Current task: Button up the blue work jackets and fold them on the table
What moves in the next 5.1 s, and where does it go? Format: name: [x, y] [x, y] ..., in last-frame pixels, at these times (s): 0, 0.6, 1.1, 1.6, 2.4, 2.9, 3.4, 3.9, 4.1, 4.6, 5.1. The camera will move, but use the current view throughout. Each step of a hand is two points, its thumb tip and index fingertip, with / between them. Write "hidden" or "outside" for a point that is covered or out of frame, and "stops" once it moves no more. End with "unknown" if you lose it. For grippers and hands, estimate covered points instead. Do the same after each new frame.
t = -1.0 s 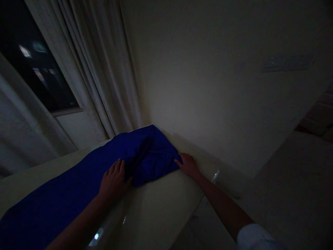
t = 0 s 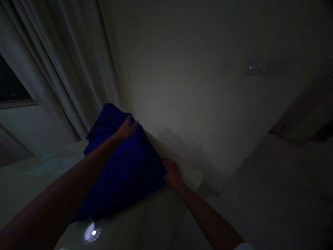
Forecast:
blue work jacket with neon stripes: hidden hidden hidden hidden outside outside [67, 218] [93, 203] [81, 224] [89, 249] outside
plain blue work garment: [120, 170] [116, 164] [82, 172] outside outside outside stops
left hand: [137, 122]/[133, 119] [170, 182]/[168, 155] [63, 225]/[83, 206] [80, 233]/[82, 202] outside unknown
right hand: [160, 169]/[159, 162] [169, 161]/[167, 154] [166, 161]/[166, 159] [162, 164]/[163, 161] [161, 164]/[163, 164] [162, 165]/[162, 164] [168, 157]/[165, 157] [158, 174]/[157, 170] [160, 183]/[162, 182] [153, 184]/[152, 182] [140, 204]/[138, 184]

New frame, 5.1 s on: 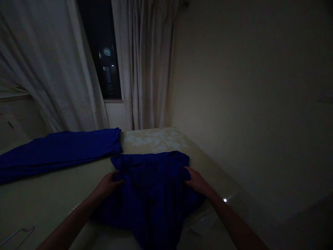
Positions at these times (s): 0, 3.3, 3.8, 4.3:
blue work jacket with neon stripes: [151, 191] [157, 179] [152, 179] [160, 172]
left hand: [125, 179]/[124, 173] [152, 144]/[150, 140] [127, 141]/[126, 139] [147, 125]/[150, 125]
right hand: [183, 180]/[181, 168] [199, 157]/[200, 156] stops

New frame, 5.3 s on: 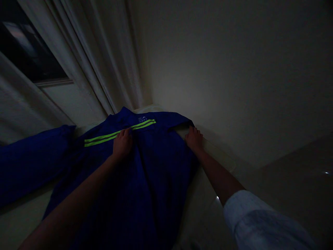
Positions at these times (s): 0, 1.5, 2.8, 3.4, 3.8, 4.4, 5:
blue work jacket with neon stripes: [133, 170] [132, 205] [138, 175] [139, 169] [139, 179] [136, 196] [127, 220]
left hand: [132, 136]/[132, 130] outside [125, 166]/[120, 155] [130, 141]/[129, 133] [129, 140]/[128, 134] [127, 146]/[130, 136] outside
right hand: [188, 134]/[190, 127] [187, 184]/[186, 176] [129, 130]/[130, 128] [128, 130]/[128, 130] [134, 152]/[135, 152] outside outside

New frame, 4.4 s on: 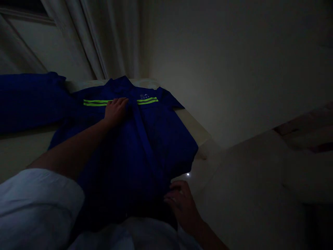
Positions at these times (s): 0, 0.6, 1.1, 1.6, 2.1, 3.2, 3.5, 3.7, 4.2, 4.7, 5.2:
blue work jacket with neon stripes: [133, 142] [128, 151] [127, 150] stops
left hand: [126, 107]/[129, 100] [119, 210]/[133, 190] [145, 210]/[152, 198] [147, 206]/[153, 197] [146, 209]/[153, 200] [145, 213]/[152, 203] [148, 215]/[153, 203] [148, 215]/[153, 203] [147, 217]/[153, 204] [148, 215]/[153, 204] [148, 210]/[153, 205]
right hand: [170, 197]/[167, 198] [185, 190]/[183, 189] [164, 199]/[162, 198] [163, 203]/[161, 198] [163, 203]/[161, 201] [162, 204]/[156, 203] [163, 205]/[159, 204] [163, 204]/[159, 203] [163, 203]/[158, 203] [161, 203]/[154, 203] [160, 204]/[157, 200]

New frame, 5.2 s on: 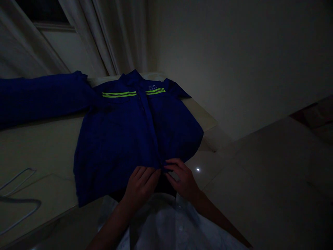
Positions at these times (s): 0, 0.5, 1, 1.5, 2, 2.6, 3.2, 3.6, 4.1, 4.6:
left hand: [157, 175]/[160, 171] [156, 173]/[160, 170] [155, 173]/[160, 171] [155, 174]/[160, 171] [156, 174]/[160, 172] [155, 174]/[160, 172] [155, 187]/[160, 185] [157, 171]/[157, 182] [158, 172]/[157, 184] [161, 176]/[156, 185]
right hand: [167, 172]/[164, 168] [166, 171]/[164, 172] [166, 173]/[164, 170] [164, 169]/[162, 168] [167, 175]/[165, 173] [167, 173]/[163, 175] [166, 174]/[157, 167] [164, 178]/[157, 166] [164, 173]/[163, 172] [161, 168]/[161, 168]

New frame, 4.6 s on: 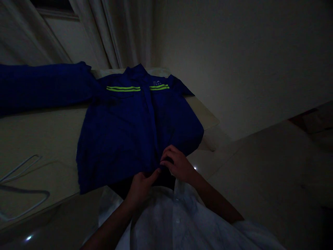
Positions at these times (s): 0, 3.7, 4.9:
left hand: [161, 170]/[156, 178] [164, 163]/[161, 169] [159, 161]/[153, 167]
right hand: [161, 162]/[162, 162] [178, 93]/[179, 91] [179, 93]/[178, 93]

